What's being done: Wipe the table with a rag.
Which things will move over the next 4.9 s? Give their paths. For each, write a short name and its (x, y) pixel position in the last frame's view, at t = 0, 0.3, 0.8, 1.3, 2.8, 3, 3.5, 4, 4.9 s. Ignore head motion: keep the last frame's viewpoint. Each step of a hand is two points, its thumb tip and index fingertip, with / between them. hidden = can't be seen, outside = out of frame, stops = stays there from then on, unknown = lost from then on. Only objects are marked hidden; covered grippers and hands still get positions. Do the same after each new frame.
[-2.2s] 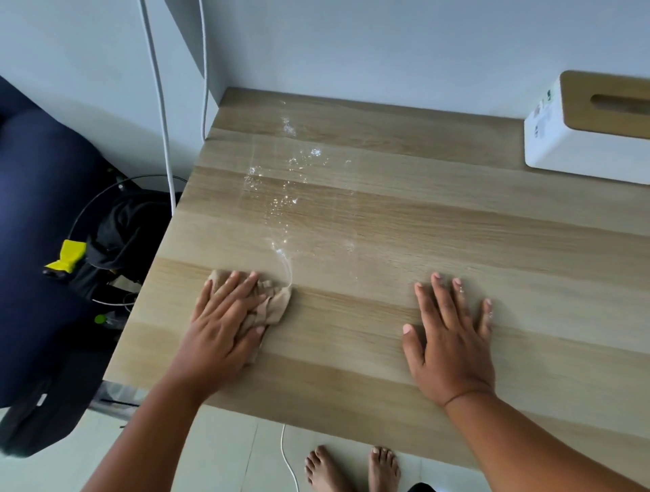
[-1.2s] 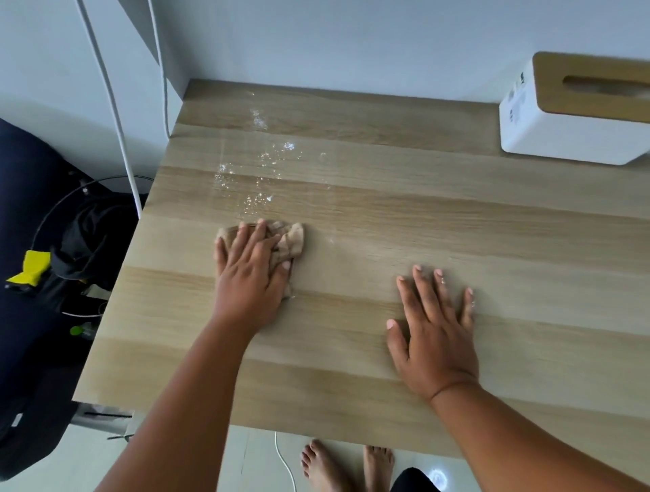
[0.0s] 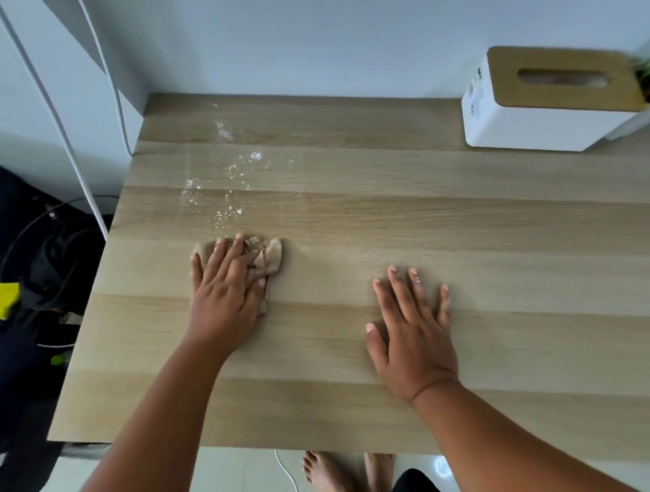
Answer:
beige rag: (240, 265) (295, 320) (226, 224) (216, 237) (321, 212) (322, 261) (158, 218) (172, 231) (222, 192)
left hand: (260, 281)/(255, 254) (306, 350)/(310, 318) (248, 238)/(235, 212) (234, 250)/(225, 222) (336, 219)/(332, 200) (331, 276)/(331, 255) (173, 219)/(161, 206) (181, 234)/(177, 219) (242, 192)/(223, 181)
right hand: (373, 327)/(381, 280) (374, 328)/(382, 284) (373, 326)/(381, 280) (373, 326)/(382, 281) (373, 327)/(381, 282) (373, 328)/(380, 285) (342, 232)/(351, 200) stops

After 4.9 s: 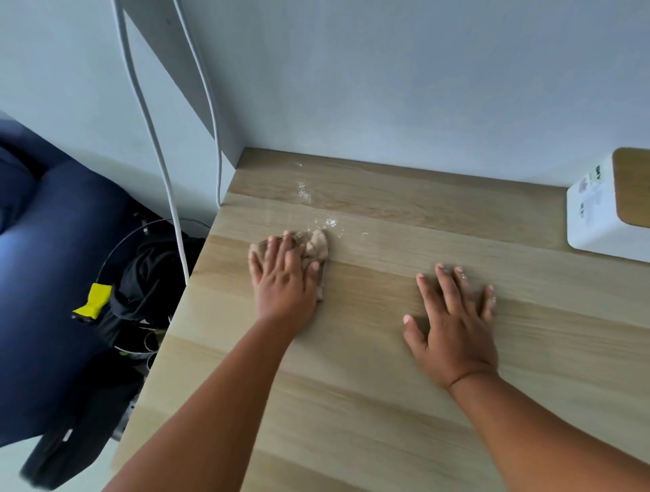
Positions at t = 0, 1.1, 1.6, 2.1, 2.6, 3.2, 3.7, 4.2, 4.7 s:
beige rag: (295, 257) (315, 309) (363, 277) (364, 236) (333, 225) (334, 237) (366, 307) (366, 246) (372, 331)
left hand: (313, 262)/(296, 243) (326, 335)/(326, 310) (372, 296)/(372, 272) (382, 245)/(377, 222) (350, 232)/(343, 212) (348, 244)/(344, 223) (372, 335)/(379, 310) (380, 258)/(379, 238) (375, 355)/(388, 333)
right hand: (410, 318)/(425, 279) (414, 319)/(423, 279) (414, 318)/(425, 279) (412, 318)/(425, 278) (412, 317)/(423, 278) (412, 317)/(423, 278) (406, 326)/(436, 274) (390, 325)/(438, 267) (397, 321)/(432, 273)

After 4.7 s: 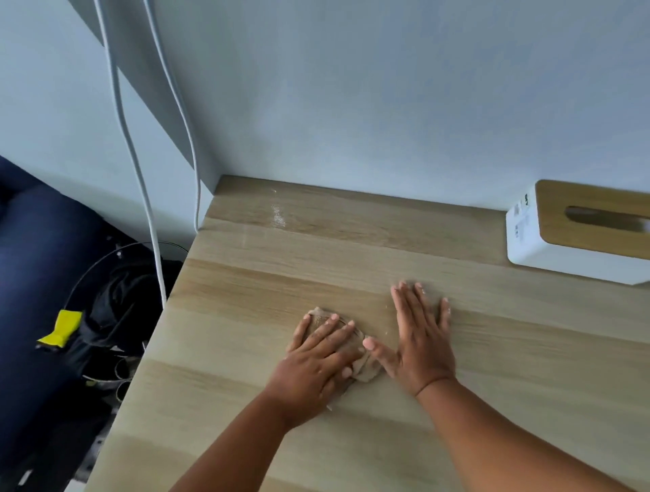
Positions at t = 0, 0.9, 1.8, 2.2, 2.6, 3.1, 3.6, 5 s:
beige rag: (343, 345) (379, 313) (373, 372) (257, 312) (245, 230) (273, 236) (316, 228) (286, 199)
left hand: (347, 367)/(359, 346) (385, 333)/(392, 316) (371, 396)/(381, 373) (262, 328)/(269, 304) (259, 234)/(254, 214) (275, 252)/(282, 230) (327, 246)/(329, 225) (312, 206)/(292, 186)
right hand: (365, 334)/(396, 289) (423, 347)/(446, 321) (428, 350)/(455, 326) (385, 318)/(409, 294) (387, 318)/(410, 294) stops

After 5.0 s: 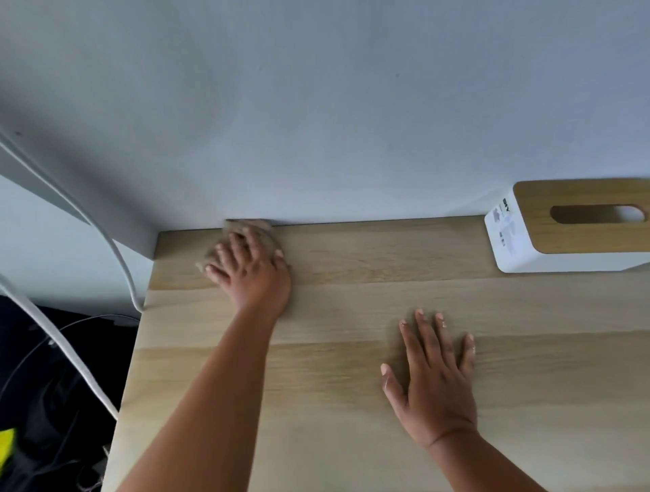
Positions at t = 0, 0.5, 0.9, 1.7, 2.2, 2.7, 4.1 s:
beige rag: (242, 250) (205, 273) (286, 249) (214, 275) (328, 390) (323, 478) (538, 464)
left hand: (274, 253)/(245, 232) (219, 296)/(211, 267) (313, 271)/(298, 239) (236, 294)/(222, 264) (354, 442)/(346, 390) outside/(235, 459) outside/(231, 455)
right hand: (388, 369)/(407, 325) (387, 368)/(405, 326) (389, 368)/(407, 326) (388, 366)/(407, 325) (386, 369)/(403, 327) (324, 458)/(329, 418) (510, 479)/(517, 433)

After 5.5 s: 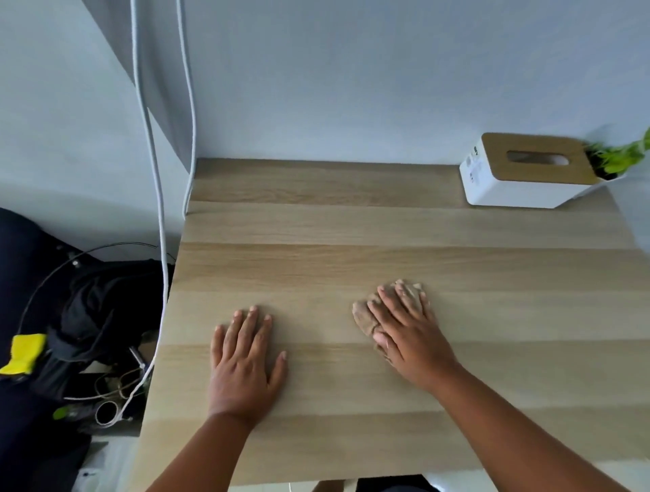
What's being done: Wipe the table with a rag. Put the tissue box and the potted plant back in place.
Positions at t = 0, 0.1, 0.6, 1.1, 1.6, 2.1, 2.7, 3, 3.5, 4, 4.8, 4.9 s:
beige rag: (386, 313) (418, 336) (385, 275) (506, 373) (553, 395) outside outside outside stops
left hand: (279, 354)/(265, 320) (279, 354)/(264, 320) (279, 354)/(264, 320) (298, 359)/(284, 333) (448, 386)/(429, 348) (531, 393)/(479, 352) (537, 394)/(490, 355) (538, 353)/(496, 315) (544, 247)/(498, 226) (548, 192)/(500, 171) (515, 176)/(499, 159) (515, 175)/(499, 157)
right hand: (379, 335)/(375, 306) (412, 356)/(408, 327) (365, 290)/(372, 265) (476, 385)/(477, 355) (484, 414)/(472, 375) (634, 430)/(621, 388) outside/(646, 372) (627, 360)/(629, 330) (639, 264)/(639, 251) (630, 180)/(621, 182) (584, 175)/(587, 169) (583, 176)/(586, 171)

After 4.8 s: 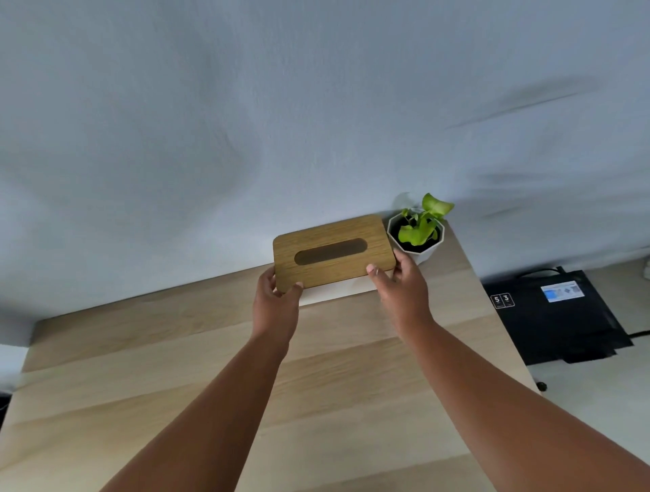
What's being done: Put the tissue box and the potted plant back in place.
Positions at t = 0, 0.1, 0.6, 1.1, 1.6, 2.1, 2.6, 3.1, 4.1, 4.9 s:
white tissue box with wooden lid: (333, 258) (330, 259) (277, 282) (216, 302) (180, 304) (181, 299) (177, 296) (177, 295) (172, 296) (172, 296)
left hand: (299, 284)/(283, 267) (296, 285)/(279, 268) (238, 317)/(219, 299) (169, 348)/(150, 322) (132, 346)/(110, 322) (133, 337)/(113, 312) (131, 330)/(112, 308) (129, 328)/(105, 309) (230, 442)/(215, 398) (279, 446)/(246, 408)
right hand: (370, 265)/(389, 248) (368, 268)/(388, 250) (317, 291)/(343, 268) (247, 317)/(280, 288) (202, 317)/(236, 292) (198, 312)/(230, 289) (193, 308)/(226, 287) (194, 309)/(228, 280) (381, 454)/(395, 418) outside/(453, 476)

